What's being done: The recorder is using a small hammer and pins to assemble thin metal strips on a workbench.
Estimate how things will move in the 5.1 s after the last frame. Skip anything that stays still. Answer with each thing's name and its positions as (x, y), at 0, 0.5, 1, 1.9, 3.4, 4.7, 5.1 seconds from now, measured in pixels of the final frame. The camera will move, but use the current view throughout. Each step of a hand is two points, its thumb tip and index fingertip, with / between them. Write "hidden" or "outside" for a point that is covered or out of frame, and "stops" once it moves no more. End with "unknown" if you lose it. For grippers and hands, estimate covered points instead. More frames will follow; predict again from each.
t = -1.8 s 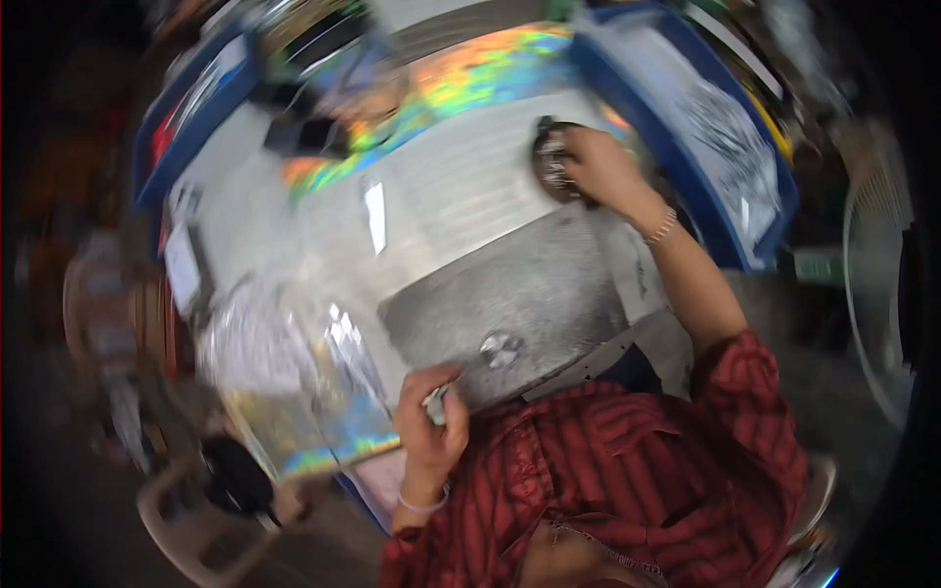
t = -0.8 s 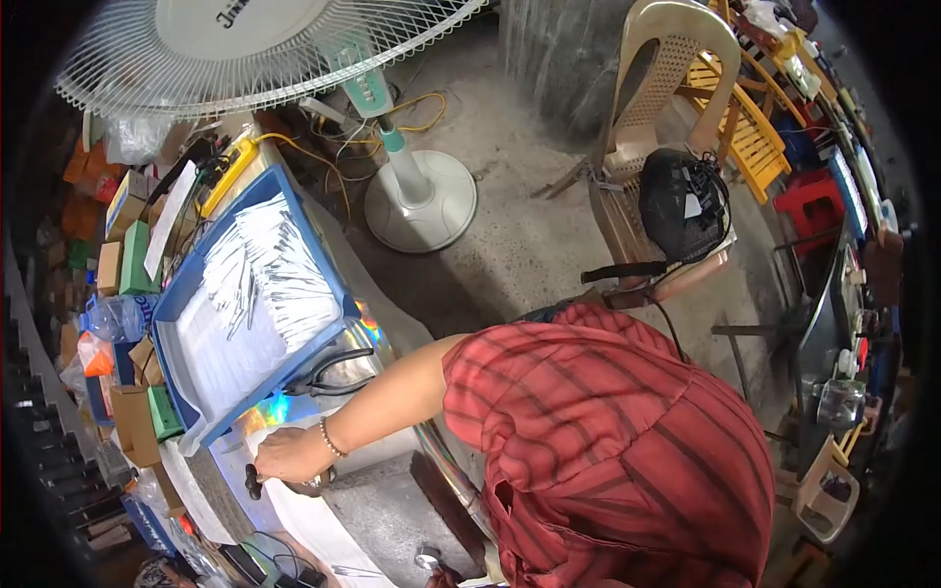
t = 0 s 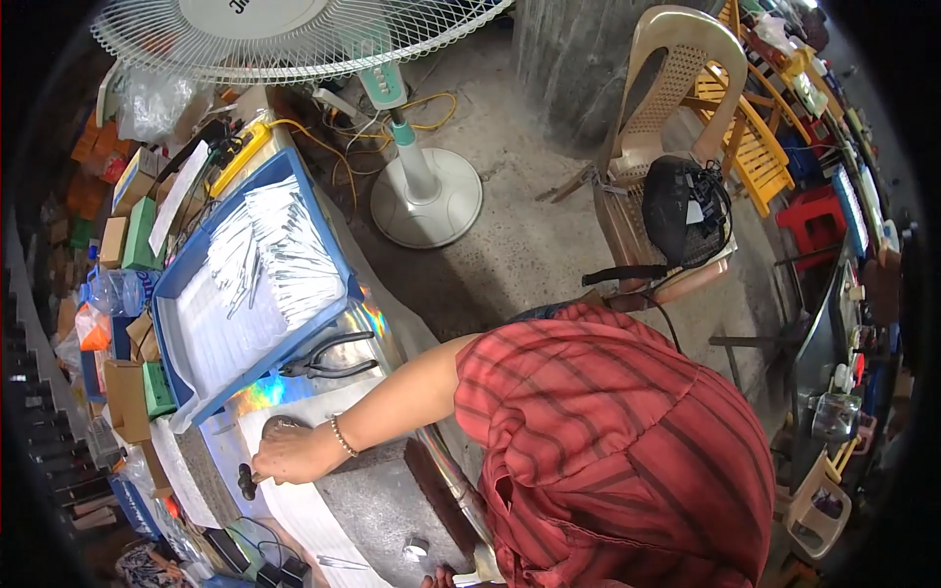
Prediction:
small ball-peen hammer with wooden handle: (251, 479) (270, 510) (350, 550) (394, 577) (390, 546) (380, 531) (388, 533)
slim silver metal strip assembly: hidden hidden outside (433, 579) outside (430, 574) (430, 574)
left hand: outside/(419, 586) outside (440, 587)/(433, 579) (436, 582)/(429, 571) outside (425, 558)/(421, 556) (426, 557)/(422, 555)
right hand: (284, 480)/(279, 470) (306, 534)/(301, 514) (382, 555)/(381, 546) (429, 576)/(428, 567) (435, 540)/(396, 534) (405, 522)/(382, 522) (414, 524)/(387, 525)

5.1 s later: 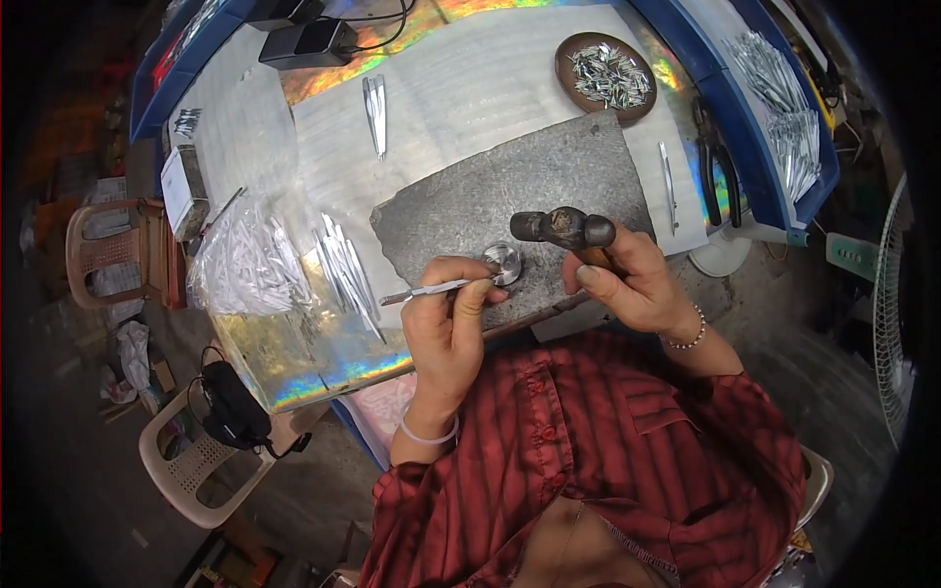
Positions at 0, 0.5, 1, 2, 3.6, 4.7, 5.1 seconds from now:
small ball-peen hammer with wooden handle: (582, 247) (599, 265) (520, 377) (716, 565) (568, 193) stops
slim silver metal strip assembly: (441, 287) (517, 313) (525, 293) (529, 279) (460, 288) (510, 323) (513, 327)
thin pointed metal tool: (669, 187) (669, 187) (669, 187) (669, 187) (668, 165) (524, 321) (524, 326)
left hand: (483, 281)/(480, 272) (494, 300)/(510, 279) (529, 313)/(519, 280) (511, 290)/(520, 276) (480, 302)/(485, 284) (503, 336)/(500, 323) (509, 339)/(505, 327)
right hand: (577, 279)/(561, 229) (586, 308)/(567, 249) (554, 366)/(516, 333) (732, 466)/(734, 434) (678, 179)/(678, 149) (520, 332)/(512, 313) (520, 338)/(514, 316)

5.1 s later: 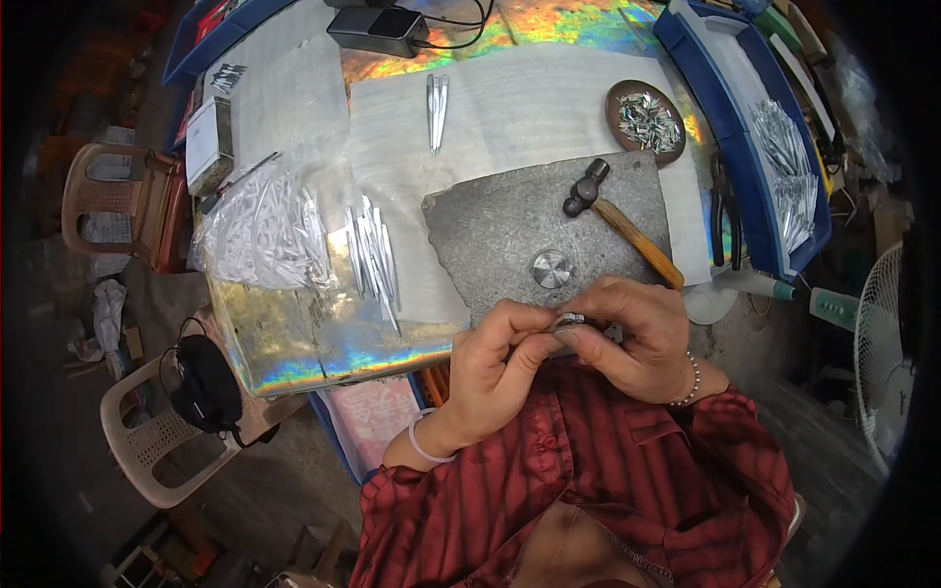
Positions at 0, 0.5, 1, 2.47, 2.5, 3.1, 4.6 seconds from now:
slim silver metal strip assembly: (559, 323) (554, 336) (550, 326) (550, 345) (550, 345) (548, 347) (515, 302)
thin pointed metal tool: (578, 319) (565, 284) (553, 255) (579, 265) (578, 265) (569, 273) (704, 231)
left hand: (549, 336)/(545, 326) (558, 336)/(552, 337) (558, 305)/(560, 301) (570, 322)/(565, 316) (569, 323)/(564, 316) (562, 329)/(555, 326) (513, 302)/(509, 283)
right hand: (570, 331)/(568, 310) (568, 322)/(580, 321) (551, 259)/(569, 274) (569, 267)/(585, 283) (569, 267)/(585, 284) (558, 281)/(574, 297) (708, 177)/(714, 187)

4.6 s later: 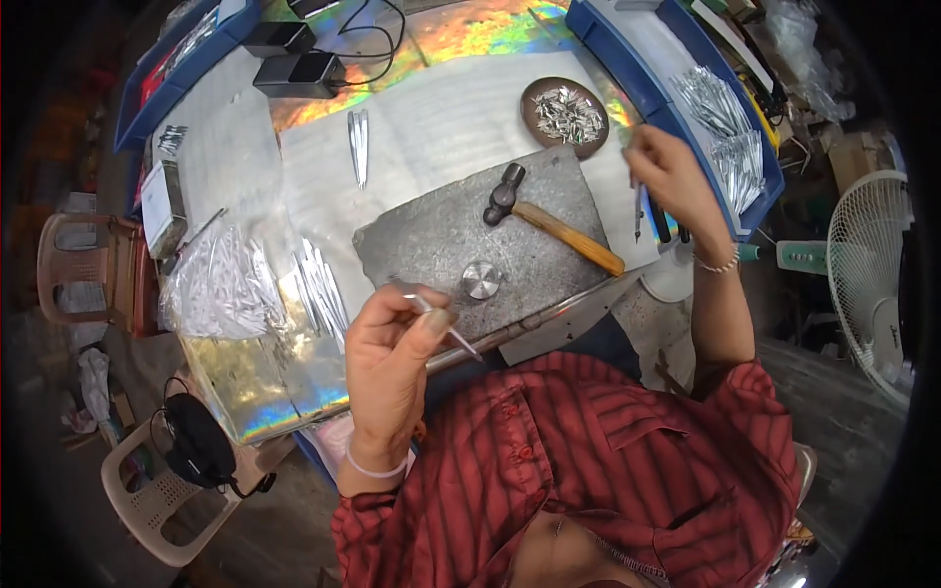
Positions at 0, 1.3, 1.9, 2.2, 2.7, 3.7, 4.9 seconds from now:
slim silver metal strip assembly: (438, 319) (471, 357) (483, 368) (453, 340) (324, 193) (350, 156) (350, 142)
thin pointed metal tool: (638, 209) (604, 189) stops
left hand: (435, 319)/(430, 302) (466, 361)/(464, 348) (470, 363)/(477, 337) (432, 357)/(439, 337) (322, 169)/(321, 165) (347, 147)/(336, 144) (350, 155)/(349, 152)
right hand: (630, 155)/(639, 163) (448, 332)/(456, 326) (452, 340)/(463, 334) (464, 314)/(470, 315) (511, 305)/(508, 286) (502, 306)/(503, 296) (500, 307)/(500, 297)

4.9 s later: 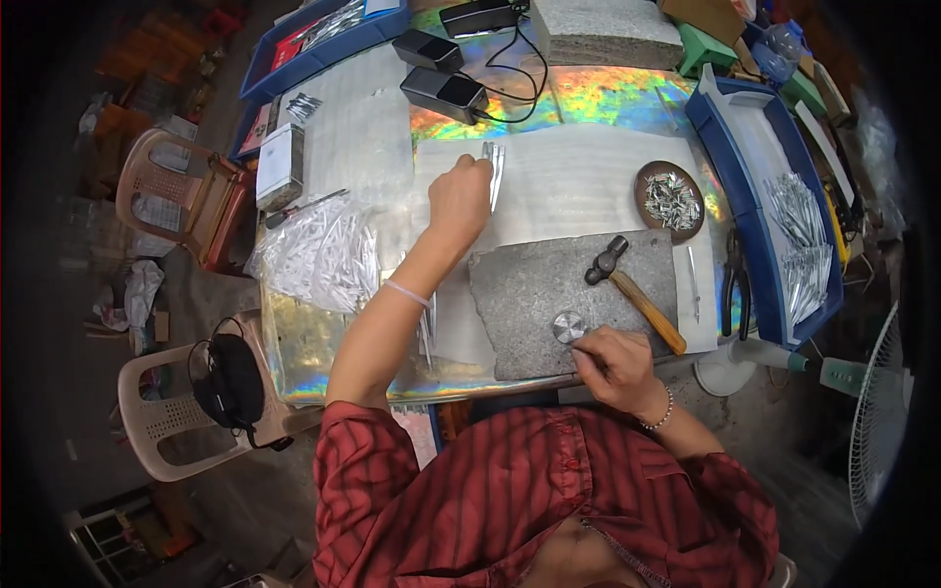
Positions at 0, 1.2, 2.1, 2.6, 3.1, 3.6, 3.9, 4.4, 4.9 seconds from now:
small ball-peen hammer with wooden handle: (631, 290) (627, 276) (633, 279) (727, 275) (698, 196) (691, 189) (711, 186) (667, 288) (610, 340)
slim silver metal strip assembly: hidden (408, 285) (407, 283) (395, 303) (448, 361) (502, 354) (493, 349) (495, 338) (531, 342)
left hand: (483, 181)/(482, 177) (397, 292)/(393, 278) (393, 302)/(387, 298) (389, 321)/(387, 302) (456, 371)/(450, 349) (511, 347)/(516, 336) (515, 348)/(517, 337) (518, 356)/(527, 345) (531, 351)/(545, 342)
right hand: (579, 355)/(583, 347) (642, 302)/(636, 266) (645, 298)/(641, 265) (715, 279)/(713, 255) (694, 214)/(702, 210) (690, 205)/(696, 205) (695, 192)/(696, 193) (642, 306)/(640, 305) (579, 372)/(579, 355)

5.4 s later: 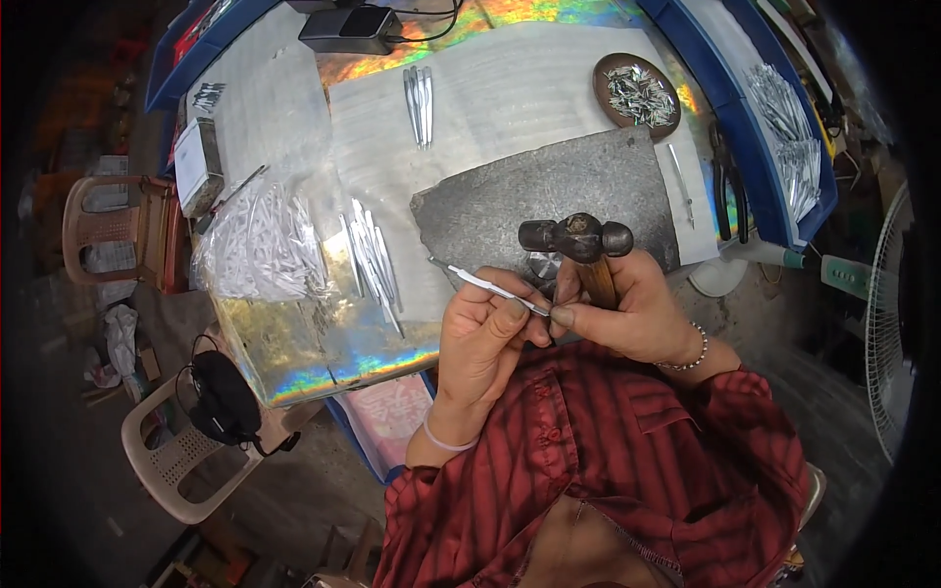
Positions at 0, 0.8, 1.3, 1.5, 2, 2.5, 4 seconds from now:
small ball-peen hammer with wooden handle: (593, 268) (586, 270) (569, 258) (570, 245) (613, 244) stops
slim silver metal strip assembly: (493, 288) (476, 308) (441, 295) (456, 285) (480, 276) stops
left hand: (511, 305)/(517, 287) (527, 316)/(519, 300) (470, 303)/(471, 292) (503, 292)/(496, 282) (525, 273)/(520, 267) stops
right hand: (564, 314)/(559, 292) (559, 320)/(558, 298) (566, 289)/(566, 238) (566, 278)/(561, 227) (599, 260)/(600, 245) (597, 265)/(597, 247) (594, 266)/(593, 245)

